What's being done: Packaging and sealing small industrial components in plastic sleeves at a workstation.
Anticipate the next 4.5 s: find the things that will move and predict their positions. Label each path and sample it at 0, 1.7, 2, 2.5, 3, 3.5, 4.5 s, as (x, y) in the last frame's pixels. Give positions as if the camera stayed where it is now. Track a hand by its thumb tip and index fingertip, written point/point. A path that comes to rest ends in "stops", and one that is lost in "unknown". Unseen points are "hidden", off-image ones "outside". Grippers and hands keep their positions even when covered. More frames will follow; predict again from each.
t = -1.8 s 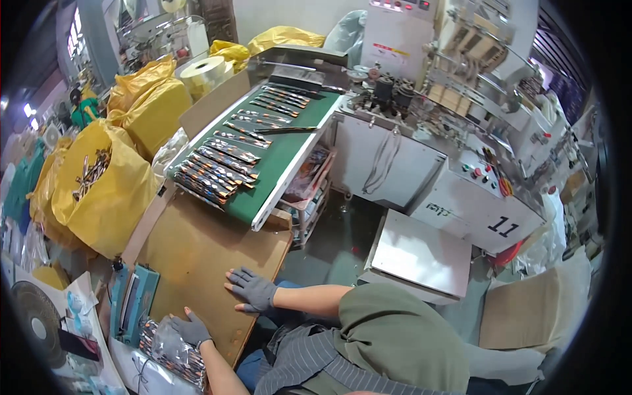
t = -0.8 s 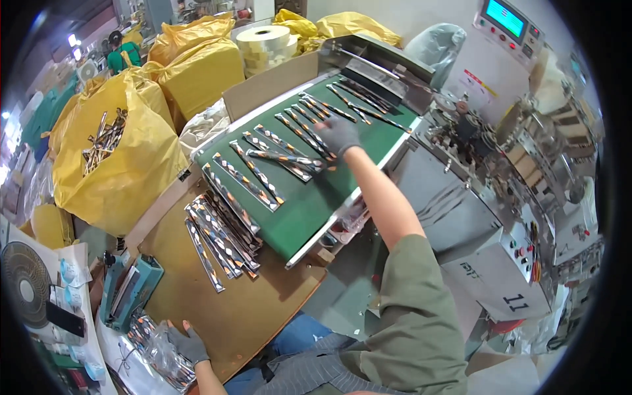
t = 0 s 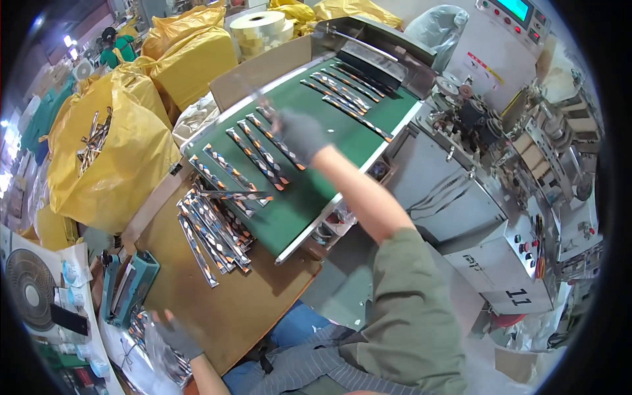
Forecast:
small clear plastic bag: (163, 351) outside (236, 391) (195, 359) hidden (57, 311) outside
crumpled patterned chopstick wrappers: (265, 107) (194, 392) (200, 363) (150, 353) hidden hidden hidden
bare wooden chopsticks: hidden (159, 363) (168, 285) hidden hidden hidden hidden
left hand: (167, 313)/(158, 310) outside (200, 381)/(220, 379) (148, 356)/(163, 355) unknown
right hand: (278, 126)/(280, 127) (180, 383)/(180, 378) (175, 256)/(170, 262) (490, 152)/(490, 146) (481, 184)/(492, 180) (366, 234)/(362, 204) (236, 325)/(224, 309)

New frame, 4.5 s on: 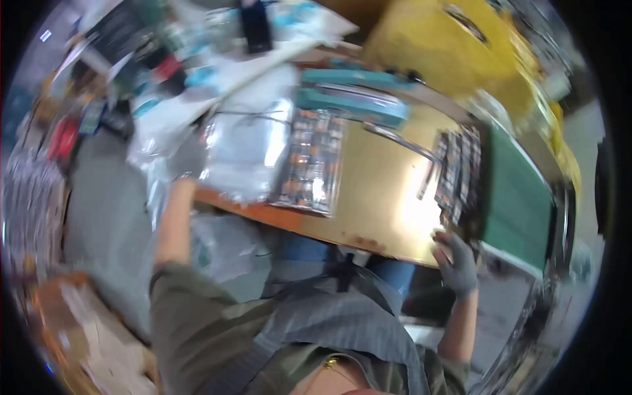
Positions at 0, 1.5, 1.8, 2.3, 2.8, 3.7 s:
bundle of wrapped chopsticks: (455, 175) (437, 186) (406, 274) (387, 296) (378, 269) (455, 224)
small clear plastic bag: (153, 153) (388, 139) (394, 159) (405, 204) (376, 267) (454, 211)
left hand: (213, 134)/(205, 135) (414, 215)/(422, 159) (397, 258)/(414, 233) (399, 259)/(402, 243) (383, 295)/(362, 288) (451, 177)/(443, 173)
right hand: (441, 253)/(447, 235) (431, 211)/(459, 148) (418, 225)/(442, 176) (406, 225)/(390, 201) (395, 271)/(400, 262) (511, 195)/(510, 188)

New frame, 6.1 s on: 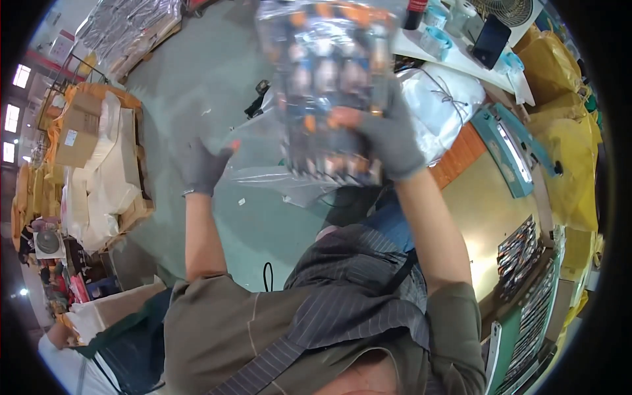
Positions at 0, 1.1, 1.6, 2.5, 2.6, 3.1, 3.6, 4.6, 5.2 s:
bundle of wrapped chopsticks: (517, 255) (517, 255) (517, 255) (517, 255) (517, 255) (508, 250) (494, 247) (498, 224) (437, 275)
small clear plastic bag: hidden hidden hidden (482, 178) (465, 145) (482, 194) (470, 179) (471, 164) (478, 186)
left hand: (234, 150)/(222, 152) (280, 108)/(276, 98) (436, 96)/(423, 96) (511, 191)/(516, 180) (502, 194)/(503, 179) (520, 246)/(517, 220) (513, 232)/(504, 208) (490, 250)/(509, 212) (503, 223)/(501, 221)
right hand: (343, 117)/(352, 85) (454, 209)/(471, 200) (443, 252)/(462, 245) (540, 296)/(540, 301) (535, 326)/(526, 337) (524, 247)/(525, 267) (527, 253)/(519, 267) (501, 253)/(532, 221) (492, 263)/(493, 249)

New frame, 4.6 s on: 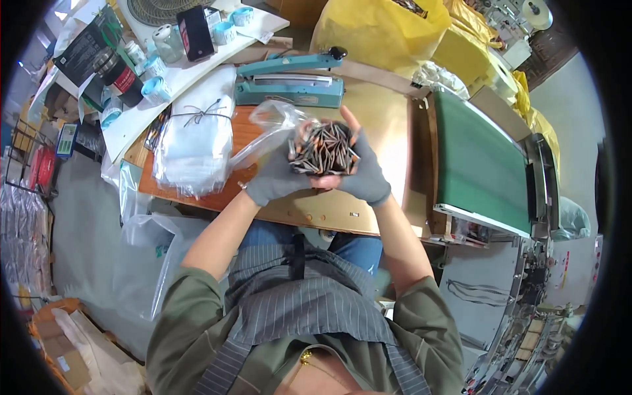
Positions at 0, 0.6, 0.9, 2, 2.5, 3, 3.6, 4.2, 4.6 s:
bundle of wrapped chopsticks: (323, 151) (336, 255) (325, 235) (370, 125) (353, 142) (308, 145) (288, 122) (282, 138) (282, 138)
small clear plastic bag: (269, 130) (326, 161) (353, 164) (377, 126) (353, 143) (308, 139) (288, 119) (282, 138) (282, 138)
left hand: (328, 183)/(319, 132) (322, 147)/(327, 143) (309, 168)/(310, 151) (339, 72)/(327, 74) (343, 104)/(349, 106) (315, 134)/(312, 128) (285, 119)/(282, 119) (218, 129)/(212, 128) (259, 136)/(265, 143)
right hand: (323, 182)/(341, 115) (341, 191)/(331, 179) (344, 155)/(330, 154) (419, 107)/(422, 107) (418, 107)/(426, 98) (357, 55)/(368, 64) (338, 64)/(345, 70) (334, 224)/(346, 194) (345, 180)/(338, 171)

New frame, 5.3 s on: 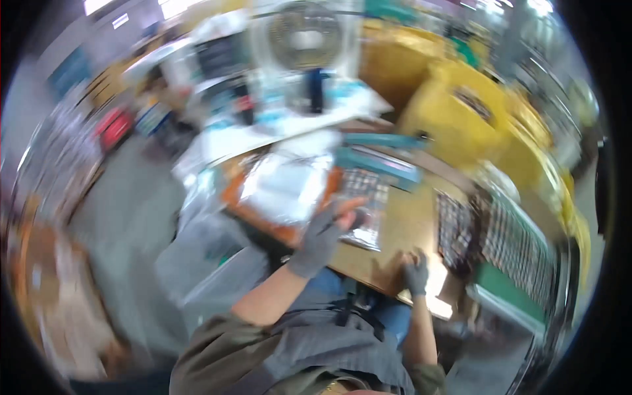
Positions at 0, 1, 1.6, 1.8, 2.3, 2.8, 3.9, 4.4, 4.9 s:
bundle of wrapped chopsticks: (456, 229) (456, 229) (434, 227) (429, 226) (432, 231) (441, 228) (412, 240) (377, 299) (373, 298)
small clear plastic bag: hidden (370, 202) (391, 198) (384, 197) (379, 201) (386, 202) (386, 200) (365, 234) (377, 286)
left hand: (358, 219)/(366, 200) (398, 242)/(399, 225) (415, 223)/(406, 206) (410, 224)/(403, 204) (407, 230)/(401, 206) (418, 226)/(409, 206) (405, 264)/(419, 232) (354, 217)/(366, 222) (354, 312)/(338, 308)
right hand: (406, 259)/(415, 249) (391, 263)/(413, 252) (450, 225)/(460, 224) (495, 228)/(508, 226) (527, 286)/(540, 294) (461, 235)/(483, 227) (410, 231)/(435, 206) (397, 259)/(386, 249) (381, 318)/(369, 309)

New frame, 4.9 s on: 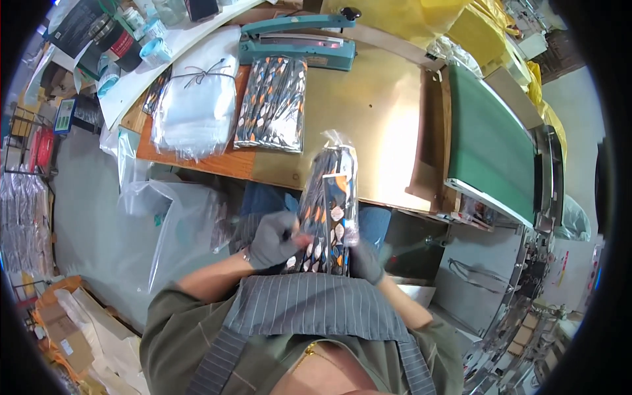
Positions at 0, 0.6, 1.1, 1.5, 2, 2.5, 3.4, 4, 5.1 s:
bundle of wrapped chopsticks: (273, 103) (273, 103) (273, 103) (273, 103) (273, 103) (273, 103) (273, 103) (267, 151) (167, 236)
small clear plastic bag: (273, 103) (273, 103) (273, 103) (273, 103) (273, 103) (273, 103) (273, 103) (267, 151) (167, 236)
bundle of wrapped chopsticks: (328, 212) (331, 212) (367, 209) (374, 109) (375, 129) (378, 124) (290, 81) (276, 92) (146, 232)
small clear plastic bag: (331, 193) (332, 194) (366, 200) (375, 109) (375, 125) (374, 119) (291, 91) (279, 96) (161, 224)
large clear plastic sack: (180, 227) (180, 227) (180, 227) (180, 227) (180, 227) (180, 227) (180, 227) (180, 227) (155, 242)
teal impulse heat sealer: (298, 43) (298, 43) (298, 43) (298, 43) (298, 43) (298, 43) (290, 43) (286, 40) (286, 40)
left hand: (311, 234)/(293, 232) (324, 227)/(313, 220) (373, 154)/(359, 144) (362, 63)/(353, 67) (356, 58)/(349, 67) (402, 70)/(395, 56) (290, 74)/(275, 70) (255, 96)/(251, 105) (131, 287)/(136, 278)
right hand: (348, 230)/(332, 219) (374, 251)/(377, 255) (396, 162)/(402, 157) (443, 85)/(448, 81) (440, 99)/(442, 97) (407, 96)/(410, 88) (342, 32)/(347, 33) (297, 88)/(315, 80) (161, 206)/(157, 193)

